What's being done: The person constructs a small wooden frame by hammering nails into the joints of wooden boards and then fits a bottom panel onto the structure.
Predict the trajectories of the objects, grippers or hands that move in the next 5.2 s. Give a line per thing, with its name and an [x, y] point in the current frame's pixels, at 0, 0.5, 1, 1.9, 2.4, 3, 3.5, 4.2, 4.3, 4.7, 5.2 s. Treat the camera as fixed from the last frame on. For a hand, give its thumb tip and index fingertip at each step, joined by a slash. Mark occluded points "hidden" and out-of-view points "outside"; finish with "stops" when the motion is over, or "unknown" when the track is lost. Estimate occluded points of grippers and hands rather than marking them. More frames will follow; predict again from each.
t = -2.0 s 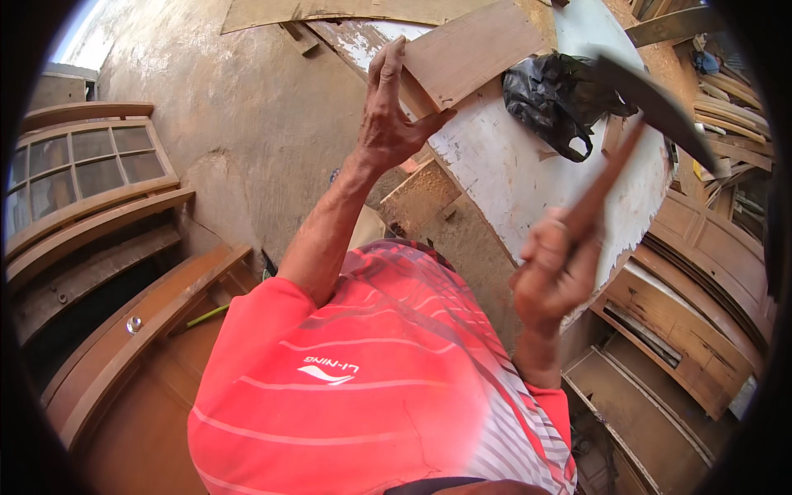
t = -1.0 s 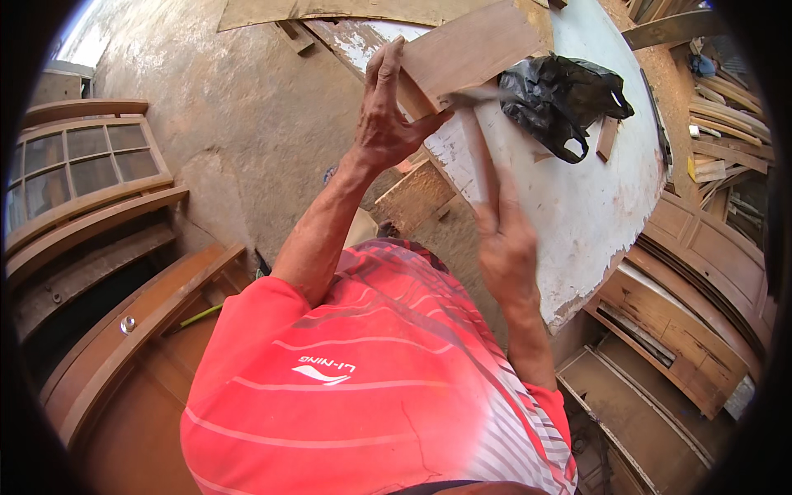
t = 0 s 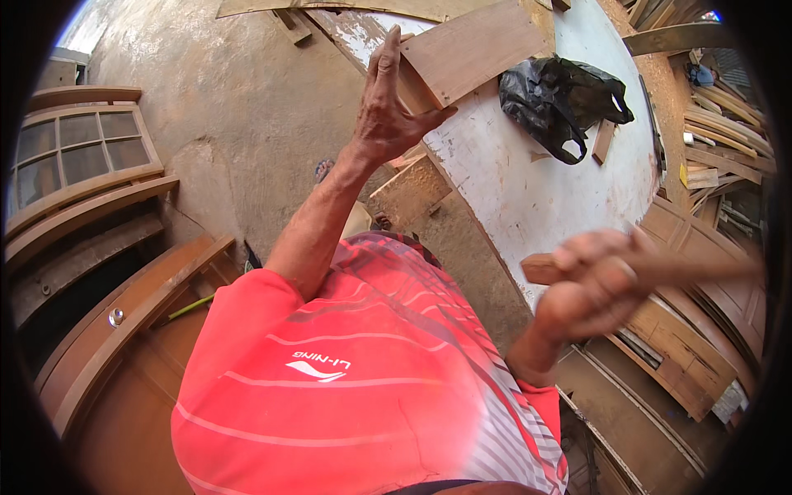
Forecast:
wooden box frame: [460, 57] [465, 55] [456, 59] [484, 76] [474, 96] [469, 109] [439, 140] [409, 103] [408, 104] [422, 82] [464, 63]
wooden-handled hammer: [668, 267] [662, 299] [492, 168] [509, 222] stops
left hand: [451, 110]/[395, 27] [455, 110]/[402, 27] [457, 110]/[395, 25] [468, 20]/[484, 43] [449, 69]/[449, 34] [409, 137]/[385, 43] [361, 84]/[376, 70] [364, 37]/[380, 40] [358, 26]/[385, 41] [377, 35]/[375, 30] [440, 27]/[442, 21]
right hand: [633, 275]/[624, 225] [576, 235]/[588, 206] [485, 201]/[504, 194] [493, 106]/[497, 92] [537, 110]/[509, 91] [557, 151]/[523, 122] [540, 175]/[498, 145] [481, 155]/[476, 139] [481, 162]/[472, 148] [465, 145]/[475, 152] [405, 147]/[496, 147]

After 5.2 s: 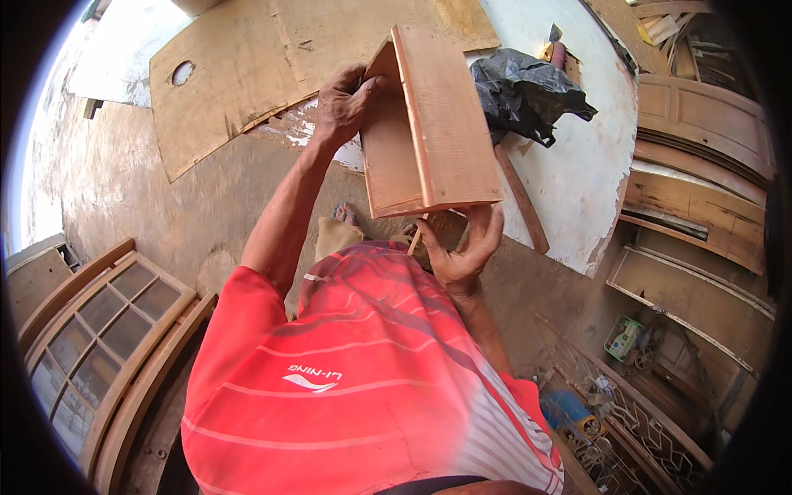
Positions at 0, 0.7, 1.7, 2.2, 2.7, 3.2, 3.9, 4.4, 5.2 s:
wooden box frame: [427, 124] [363, 139] [330, 143] [357, 166] [351, 165] [349, 128] [344, 123] stops
wooden-handled hammer: [520, 196] [520, 196] [520, 196] [520, 196] [520, 196] [520, 196] [520, 196] [520, 196] [484, 169]
small metal nail: hidden hidden hidden hidden hidden hidden hidden [486, 184] [424, 93]
left hand: [377, 79]/[375, 67] [368, 110]/[359, 90] [325, 186]/[335, 72] [382, 191]/[331, 82] [344, 202]/[344, 81] [359, 158]/[403, 75] [431, 187]/[451, 146] [482, 195]/[480, 174] [424, 98]/[419, 81]
right hand: [418, 227]/[495, 204] [433, 228]/[446, 213] [530, 143]/[543, 132] [491, 107]/[495, 96] [485, 102]/[481, 91] [494, 99]/[490, 86] [521, 99]/[520, 90] [498, 192]/[493, 186] [509, 206]/[525, 190]

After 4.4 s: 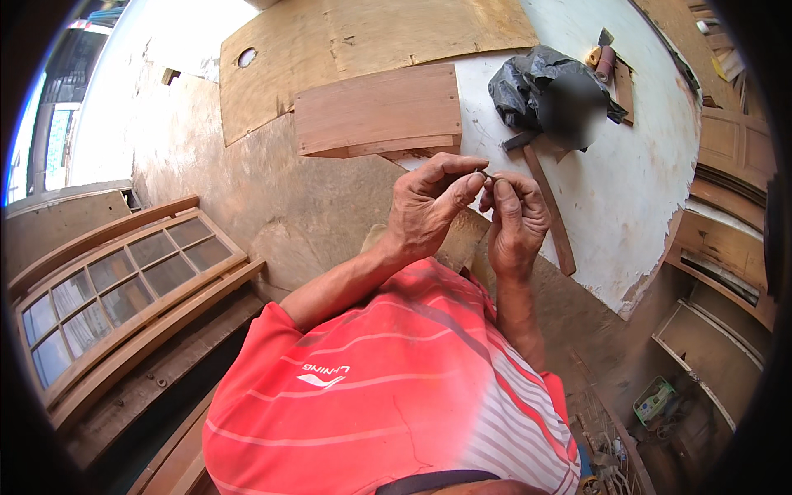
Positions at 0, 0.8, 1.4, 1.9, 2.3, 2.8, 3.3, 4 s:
wooden-handled hammer: [548, 202] [534, 182] [549, 189] [541, 153] [534, 138] [519, 134] [517, 137] [517, 124]
small metal nail: [488, 176] [425, 80] [450, 74] [455, 78] stops
left hand: [477, 184]/[482, 164] [416, 83]/[417, 68] [445, 82]/[443, 77] [452, 83]/[449, 74] [454, 89]/[450, 80] [454, 91]/[450, 83] [460, 87]/[457, 83] [460, 88]/[455, 84]
right hand: [502, 186]/[497, 179] [541, 218]/[559, 203] [529, 221]/[532, 221] [529, 196]/[535, 161] [516, 191]/[529, 156] [511, 176]/[524, 139] [518, 182]/[535, 134] [521, 174]/[536, 133]

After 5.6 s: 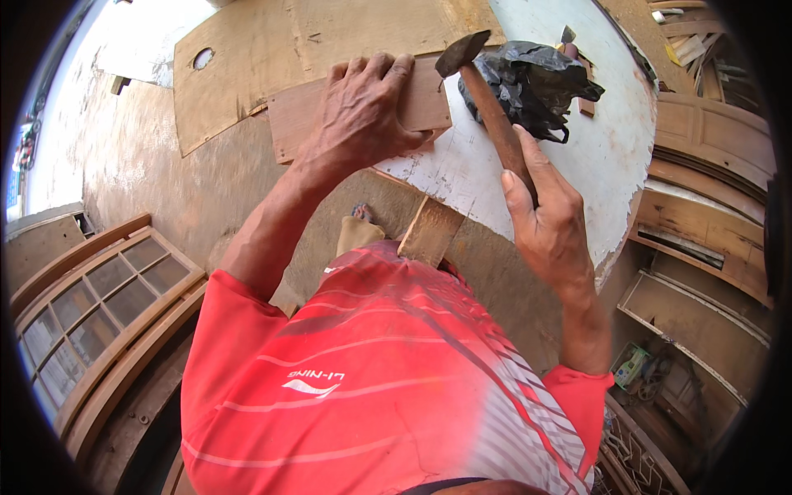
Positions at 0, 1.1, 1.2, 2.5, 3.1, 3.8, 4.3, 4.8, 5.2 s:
wooden box frame: [359, 109] [362, 110] [362, 110] [365, 109] [343, 141] [350, 146] [352, 153] [350, 147] [349, 147]
wooden-handled hammer: [499, 130] [523, 139] [510, 140] [525, 119] [540, 151] [477, 183] [497, 190] [675, 273] [620, 205]
left hand: [423, 132]/[408, 58] [423, 128]/[408, 55] [423, 129]/[408, 56] [425, 124]/[411, 52] [398, 167]/[400, 89] [401, 173]/[403, 96] stops
right hand: [513, 180]/[525, 128] [520, 202]/[538, 146] [523, 202]/[542, 145] [531, 183]/[559, 131] [529, 219]/[558, 169] [502, 238]/[536, 180] [519, 252]/[544, 200] [557, 305]/[593, 230] [542, 268]/[573, 221]

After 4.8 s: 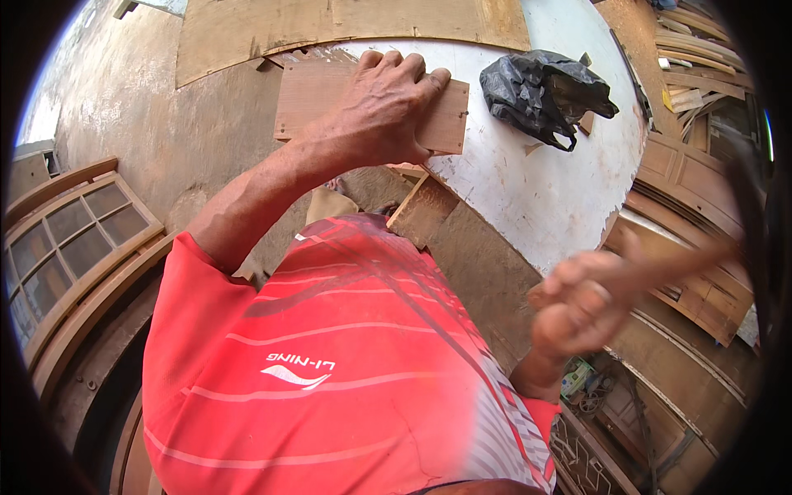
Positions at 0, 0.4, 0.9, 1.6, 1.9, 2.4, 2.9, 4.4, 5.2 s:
wooden box frame: [371, 109] [370, 108] [368, 112] [370, 106] [371, 113] [371, 108] [366, 118] [371, 101] [405, 209]
wooden-handled hammer: [674, 266] [630, 210] [667, 346] [617, 191] [492, 174] [553, 166] [489, 177] [514, 193] [514, 193]
left hand: [422, 152]/[443, 76] [421, 151]/[442, 76] [421, 150]/[439, 76] [423, 157]/[439, 77] [425, 157]/[443, 80] [420, 140]/[443, 68] [420, 151]/[437, 81] [321, 40]/[339, 52] [354, 139]/[373, 142]
right hand: [580, 283]/[606, 225] [557, 253]/[586, 218] [615, 319]/[623, 263] [546, 251]/[562, 224] [499, 229]/[518, 221] [536, 216]/[544, 212] [491, 208]/[507, 213] [486, 130]/[483, 88] [479, 169]/[473, 130]

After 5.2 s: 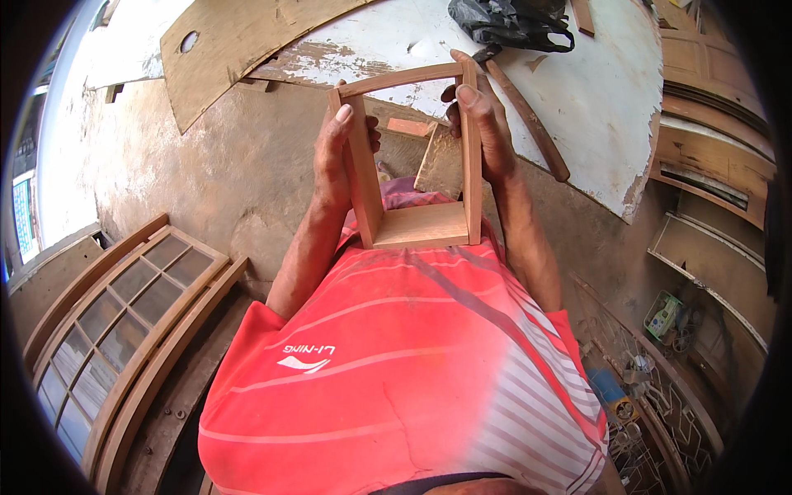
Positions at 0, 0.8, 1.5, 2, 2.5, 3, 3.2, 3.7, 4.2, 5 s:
wooden box frame: [411, 161] [437, 12] [411, 18] [423, 34] [421, 45] [419, 45] [424, 43] [415, 19] [443, 32] [460, 116]
wooden-handled hammer: [527, 118] [527, 118] [731, 146] [524, 122] [498, 132] [605, 145] [505, 134] [526, 104] hidden hidden
left hand: [335, 113]/[363, 110] [464, 62]/[453, 47] [426, 73]/[419, 68] [454, 108]/[432, 102] [451, 110]/[429, 103] [454, 116]/[429, 109] [453, 112]/[429, 105] [458, 76]/[444, 73] outside [372, 99]/[387, 54]
right hand: [461, 91]/[452, 60] [521, 84]/[557, 50] [662, 143]/[673, 94] [546, 191]/[578, 129] [530, 189]/[556, 125] [553, 185]/[589, 129] [538, 197]/[566, 148] [523, 123]/[543, 101] [467, 39]/[522, 9] [492, 159]/[539, 86]

